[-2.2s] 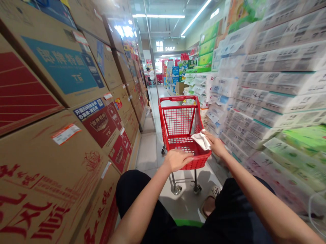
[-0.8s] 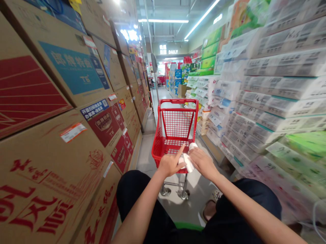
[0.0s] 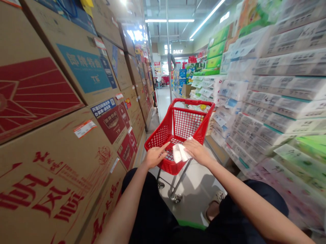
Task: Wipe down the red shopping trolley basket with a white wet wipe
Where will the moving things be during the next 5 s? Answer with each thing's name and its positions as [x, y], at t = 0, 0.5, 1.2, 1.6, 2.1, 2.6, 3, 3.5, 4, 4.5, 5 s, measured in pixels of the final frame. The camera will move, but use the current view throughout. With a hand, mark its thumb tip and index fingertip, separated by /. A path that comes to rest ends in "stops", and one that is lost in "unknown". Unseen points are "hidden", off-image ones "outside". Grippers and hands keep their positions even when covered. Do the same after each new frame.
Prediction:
red shopping trolley: [178, 139] [184, 136] [191, 136] [195, 137] [194, 137] [194, 136] [194, 136] [195, 135] [195, 137] [193, 137] [192, 137]
white wet wipe: [181, 151] [197, 137] [184, 148] [200, 140] [209, 136] [205, 137] [216, 130] [199, 139] [226, 129] [196, 146] [196, 148]
left hand: [166, 153]/[169, 143] [189, 156]/[182, 146] [185, 160]/[178, 156] [187, 161]/[183, 152] [177, 151]/[178, 148] [185, 151]/[188, 144] [186, 154]/[188, 143] [190, 158]/[190, 144] [194, 162]/[194, 144] [199, 158]/[196, 145] [197, 155]/[196, 144]
right hand: [187, 150]/[182, 146] [184, 145]/[184, 143] [182, 157]/[180, 148] [198, 143]/[196, 140] [203, 142]/[198, 136] [201, 144]/[197, 137] [214, 139]/[208, 132] [196, 148]/[194, 142] [227, 131]/[229, 127] [199, 149]/[201, 144] [195, 154]/[196, 148]

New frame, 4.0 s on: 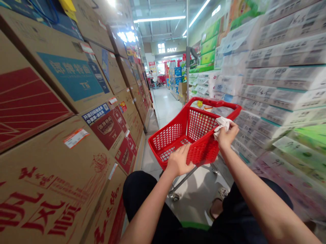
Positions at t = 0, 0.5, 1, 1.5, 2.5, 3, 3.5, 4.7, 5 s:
white wet wipe: [222, 125] [193, 146] [193, 147] [210, 139] [202, 147] [212, 140] [198, 136] [226, 111] [237, 113]
left hand: [191, 162]/[190, 144] [196, 158]/[193, 144] [194, 155]/[193, 144] [195, 155]/[193, 143] [202, 159]/[199, 144] [206, 160]/[202, 145] [202, 162]/[200, 147] [174, 158]/[180, 148] [179, 157]/[183, 148]
right hand: [223, 128]/[226, 123] [196, 148]/[198, 143] [192, 153]/[193, 148] [212, 140]/[215, 136] [203, 150]/[206, 147] [213, 140]/[216, 138] [200, 143]/[196, 138] [228, 115]/[225, 111] [229, 119]/[226, 116]

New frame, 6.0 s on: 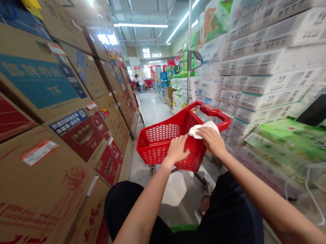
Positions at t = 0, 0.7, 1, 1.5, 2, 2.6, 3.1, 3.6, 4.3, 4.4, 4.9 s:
red shopping trolley: [179, 139] [178, 139] [177, 139] [177, 140] [175, 140] stops
white wet wipe: [204, 129] [206, 132] [208, 130] [200, 135] [202, 137] [207, 128] [195, 140] [204, 134] [217, 124] [218, 126] [209, 135]
left hand: [189, 149]/[189, 136] [181, 147]/[185, 136] [180, 147]/[184, 137] [179, 147]/[183, 137] [178, 147]/[182, 137] [179, 150]/[182, 138] [180, 151]/[182, 139] stops
right hand: [204, 137]/[197, 133] [211, 143]/[202, 138] [208, 142]/[201, 134] [207, 142]/[198, 137] [204, 143]/[199, 139] [207, 136]/[205, 128] [201, 144]/[198, 139] unknown

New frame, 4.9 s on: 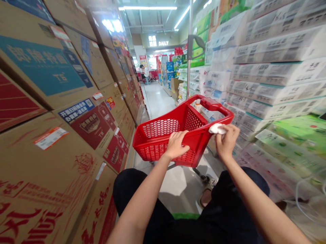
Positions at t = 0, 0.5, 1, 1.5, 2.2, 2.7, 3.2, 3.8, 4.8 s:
white wet wipe: [217, 129] [202, 140] [203, 138] [206, 134] [205, 142] [206, 135] [204, 141] [188, 147] [192, 142]
left hand: [187, 146]/[189, 133] [187, 146]/[189, 133] [188, 146]/[190, 133] [188, 146]/[190, 132] [189, 147]/[191, 132] [189, 146]/[190, 132] [189, 146]/[190, 132] [189, 146]/[191, 132] [176, 146]/[184, 131]
right hand: [220, 134]/[219, 128] [206, 145]/[203, 139] [205, 144]/[201, 139] [209, 139]/[206, 134] [207, 148]/[202, 142] [209, 142]/[206, 136] [206, 147]/[203, 142] [189, 153]/[187, 145] [198, 149]/[191, 142]

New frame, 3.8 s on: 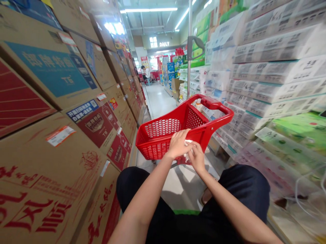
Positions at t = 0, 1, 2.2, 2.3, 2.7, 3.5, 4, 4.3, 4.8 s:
white wet wipe: [188, 144] [192, 140] [188, 130] [196, 126] [187, 127] [188, 127] [203, 120] [197, 124] [194, 129]
left hand: [189, 144]/[191, 130] [176, 144]/[184, 129] [179, 142]/[182, 126] [179, 142]/[181, 127] [182, 142]/[183, 128] [187, 142]/[188, 130] [191, 143]/[189, 128] stops
right hand: [190, 151]/[187, 143] [198, 147]/[191, 140] [193, 134]/[188, 129] [201, 128]/[197, 123] [192, 130]/[187, 124] [191, 133]/[187, 126] [206, 130]/[200, 117] [206, 133]/[195, 123] [199, 137]/[191, 126]

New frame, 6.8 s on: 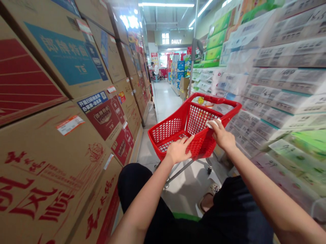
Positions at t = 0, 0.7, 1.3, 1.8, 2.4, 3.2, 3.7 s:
white wet wipe: [212, 124] [201, 132] [197, 137] [201, 134] [206, 128] [192, 134] [189, 137]
left hand: [190, 151]/[194, 136] [192, 151]/[194, 134] [190, 151]/[191, 133] [194, 152]/[195, 132] [193, 150]/[195, 132] [185, 145]/[182, 142] [186, 145]/[184, 141]
right hand: [214, 134]/[208, 122] [204, 142]/[198, 130] [200, 147]/[194, 134] [205, 143]/[199, 130] [210, 135]/[204, 125] [197, 140]/[190, 131] [194, 146]/[187, 135]

